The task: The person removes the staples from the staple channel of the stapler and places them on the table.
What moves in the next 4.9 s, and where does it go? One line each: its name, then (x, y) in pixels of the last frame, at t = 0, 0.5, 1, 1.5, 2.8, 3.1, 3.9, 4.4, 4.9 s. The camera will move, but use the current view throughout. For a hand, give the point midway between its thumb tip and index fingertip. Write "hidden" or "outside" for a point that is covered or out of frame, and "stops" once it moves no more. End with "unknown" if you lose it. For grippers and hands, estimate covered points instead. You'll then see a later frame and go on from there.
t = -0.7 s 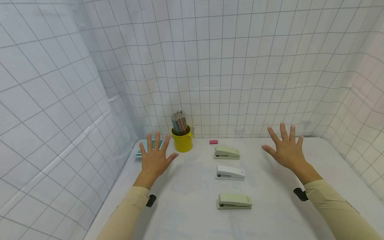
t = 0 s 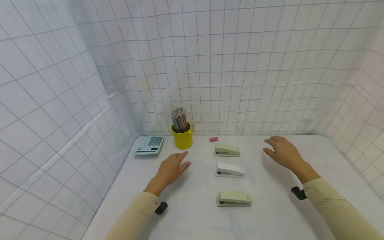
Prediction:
pale green stapler: (227, 151) (227, 151) (221, 150) (219, 148) (230, 151) (231, 152) (229, 152) (222, 152) (221, 153)
left hand: (183, 156) (208, 153) stops
right hand: (258, 145) (230, 146) (214, 146) (211, 148) (241, 138) (250, 145) (230, 142) (218, 150) (216, 152)

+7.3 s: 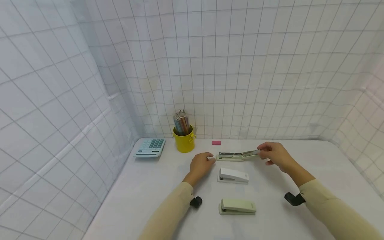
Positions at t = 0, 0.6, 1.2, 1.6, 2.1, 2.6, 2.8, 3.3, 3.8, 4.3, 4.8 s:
white stapler: (233, 175) (233, 175) (233, 175) (233, 175) (233, 175) (230, 177) (230, 178) (227, 176) (225, 175) (227, 177) (233, 177)
strip of staples: (255, 152) (262, 166) stops
left hand: (208, 158) (201, 172) (205, 179) (205, 180) (212, 176) (215, 178) stops
right hand: (251, 151) (257, 166) (260, 168) (262, 164) (236, 160) (221, 166) (218, 168) (216, 172) (213, 175) (216, 172) (225, 165)

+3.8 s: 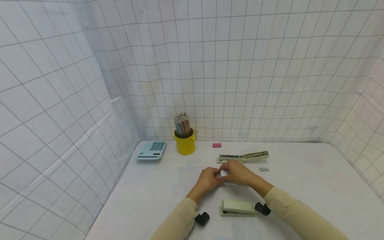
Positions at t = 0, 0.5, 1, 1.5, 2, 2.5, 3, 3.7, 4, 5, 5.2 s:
white stapler: (226, 177) (228, 178) (234, 178) (235, 179) (236, 178) (238, 179) (238, 179) (231, 180) stops
right hand: (214, 176) (217, 173) (226, 167) (237, 165) (252, 167) (267, 179) (260, 169) (222, 178) stops

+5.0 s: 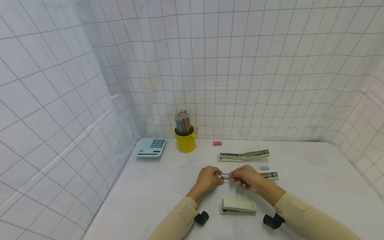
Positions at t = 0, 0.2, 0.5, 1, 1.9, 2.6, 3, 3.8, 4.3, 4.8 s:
white stapler: (230, 179) (230, 179) (230, 180) (230, 179) (238, 178) stops
pale green stapler: (238, 207) (238, 207) (238, 207) (238, 207) (238, 207) (238, 207) (238, 207) (238, 207) (232, 208) (229, 206)
strip of staples: (226, 175) (226, 175) (224, 175) (224, 175) (254, 169) (270, 193) stops
left hand: (217, 178) (216, 178) (217, 178) (216, 178) (216, 178) (216, 178) (216, 178) (210, 199) (217, 209) (217, 210)
right hand: (223, 175) (222, 174) (221, 174) (219, 172) (249, 168) (264, 194) (267, 195) (255, 193) (226, 199) (217, 206)

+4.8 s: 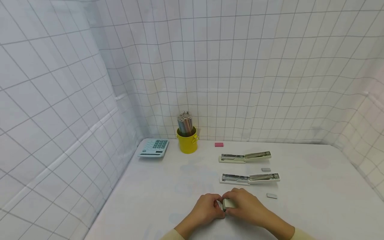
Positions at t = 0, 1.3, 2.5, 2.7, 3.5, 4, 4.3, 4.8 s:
pale green stapler: (230, 206) (238, 209) (242, 209) (243, 209) (241, 210) (237, 211) stops
right hand: (218, 206) (232, 197) (273, 199) (279, 205) (239, 207) (228, 212) (227, 213) (225, 210)

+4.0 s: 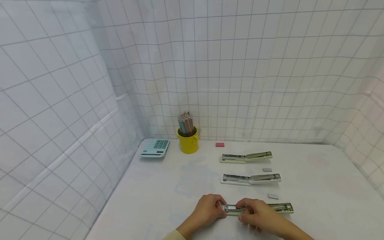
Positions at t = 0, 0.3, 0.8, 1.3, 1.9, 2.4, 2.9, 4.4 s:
pale green stapler: (238, 211) (236, 212) (235, 211) (232, 212) (265, 209) (266, 209) (238, 211) (245, 211)
strip of staples: (232, 207) (231, 207) (229, 207) (228, 207) hidden hidden (243, 199) (284, 230)
right hand: (229, 213) (228, 213) (226, 210) (225, 209) (221, 207) (218, 207) (233, 202) (276, 230)

